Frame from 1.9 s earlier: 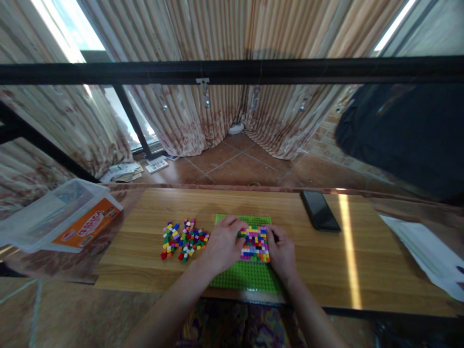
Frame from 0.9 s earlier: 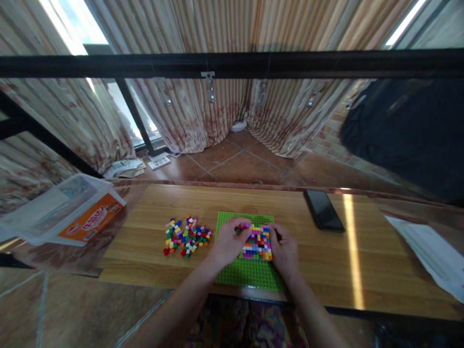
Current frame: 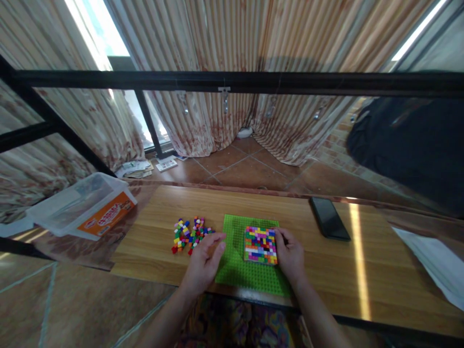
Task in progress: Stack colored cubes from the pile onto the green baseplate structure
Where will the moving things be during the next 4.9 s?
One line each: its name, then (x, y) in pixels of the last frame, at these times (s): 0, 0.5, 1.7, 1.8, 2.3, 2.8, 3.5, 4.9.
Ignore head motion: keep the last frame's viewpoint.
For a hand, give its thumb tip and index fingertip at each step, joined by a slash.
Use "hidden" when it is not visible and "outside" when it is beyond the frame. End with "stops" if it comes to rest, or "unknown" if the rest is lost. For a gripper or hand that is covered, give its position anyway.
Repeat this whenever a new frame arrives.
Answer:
dark cube: hidden hidden (241, 255) (262, 247) (273, 236) (268, 236) (270, 235) hidden
left hand: (222, 243)/(225, 237) (175, 249)/(175, 241) (203, 226)/(205, 219) stops
right hand: (276, 231)/(270, 232) (236, 245)/(230, 243) (245, 262)/(240, 257) (264, 255)/(259, 249) (276, 239)/(271, 235) (270, 238)/(267, 237) (272, 238)/(269, 234) (272, 224)/(270, 221)

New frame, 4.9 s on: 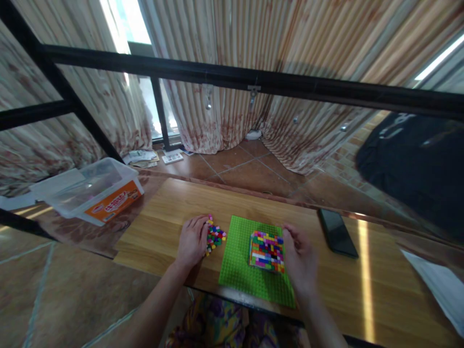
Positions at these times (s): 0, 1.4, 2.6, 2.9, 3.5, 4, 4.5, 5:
blue cube: hidden (214, 223) (314, 287) (302, 273) (283, 242) (277, 239) (275, 238) (274, 235)
left hand: (207, 225)/(211, 220) (197, 228)/(206, 224) (196, 225)/(205, 222) (197, 225)/(205, 221) (200, 224)/(205, 222) stops
right hand: (283, 231)/(279, 227) (220, 225)/(214, 228) (319, 292)/(310, 284) (305, 275)/(300, 271) (284, 245)/(280, 242) (277, 243)/(278, 240) (274, 243)/(279, 241) (273, 242)/(272, 230)

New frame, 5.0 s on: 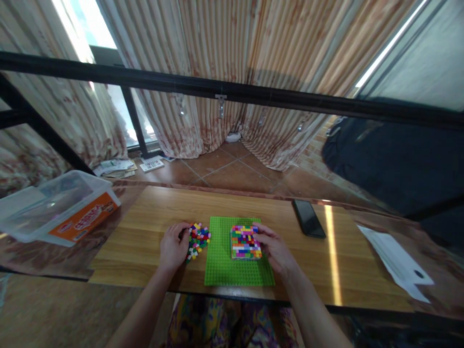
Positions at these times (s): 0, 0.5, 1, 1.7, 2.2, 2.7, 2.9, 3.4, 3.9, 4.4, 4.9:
light pink cube: hidden hidden hidden hidden (209, 240) (209, 240) (209, 240) (211, 236) (224, 239) (267, 237) (265, 235)
right hand: (254, 235)/(253, 225) (253, 235)/(252, 225) (256, 240)/(257, 228) (252, 233)/(253, 225) (246, 238)/(249, 222) (250, 236)/(246, 229) (254, 236)/(250, 228) (218, 239)/(211, 239) (231, 243)/(220, 240) (269, 239)/(265, 235) (266, 235)/(266, 229)

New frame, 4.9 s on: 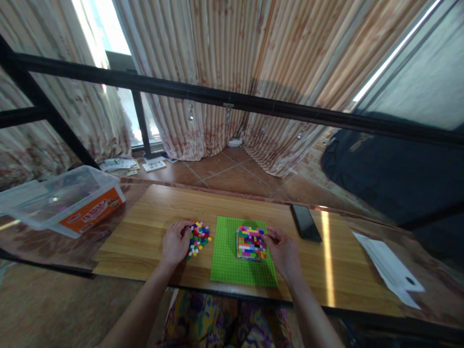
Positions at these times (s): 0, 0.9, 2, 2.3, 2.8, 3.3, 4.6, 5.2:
yellow cube: hidden (210, 240) (210, 240) (210, 240) (209, 239) (208, 241) (248, 235) (249, 236)
right hand: (264, 235)/(264, 230) (263, 228)/(260, 227) (274, 228)/(265, 229) (238, 236)/(233, 234) (214, 242)/(207, 240) (212, 243)/(206, 247) (251, 237)/(244, 235) (251, 237)/(247, 235)

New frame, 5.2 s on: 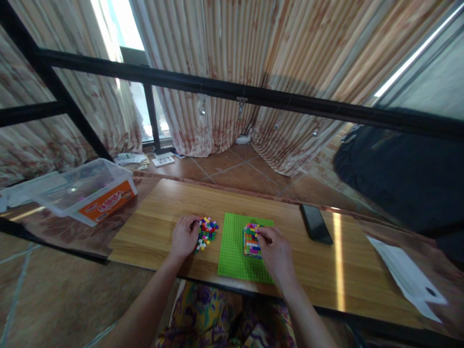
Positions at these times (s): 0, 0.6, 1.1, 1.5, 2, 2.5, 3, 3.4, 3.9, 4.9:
red cube: hidden hidden hidden hidden hidden (215, 231) (219, 232) (265, 235) stops
right hand: (259, 235)/(255, 232) (259, 231)/(257, 230) (259, 230)/(257, 229) (259, 230)/(257, 229) (222, 236)/(213, 236) (218, 232)/(211, 231) (225, 235)/(219, 237) (270, 240)/(265, 238) (266, 234)/(260, 236) (268, 233)/(264, 233)

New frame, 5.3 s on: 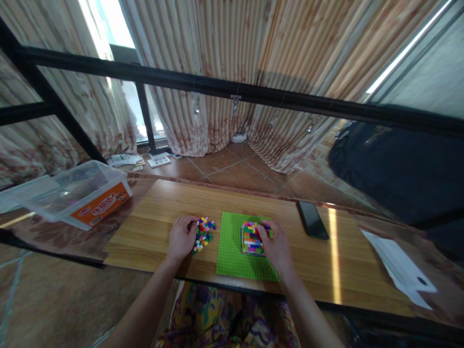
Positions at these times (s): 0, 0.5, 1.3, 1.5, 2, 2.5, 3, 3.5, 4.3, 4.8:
purple cube: hidden hidden hidden hidden (214, 225) (225, 233) (264, 232) (264, 233) (266, 230) (266, 228)
right hand: (259, 225)/(259, 223) (258, 225)/(258, 222) (239, 228)/(232, 224) (223, 233)/(215, 228) (215, 229)/(213, 229) (223, 237)/(222, 232) (269, 236)/(265, 233) (267, 236)/(261, 230) (268, 233)/(264, 227) (266, 230)/(266, 226)

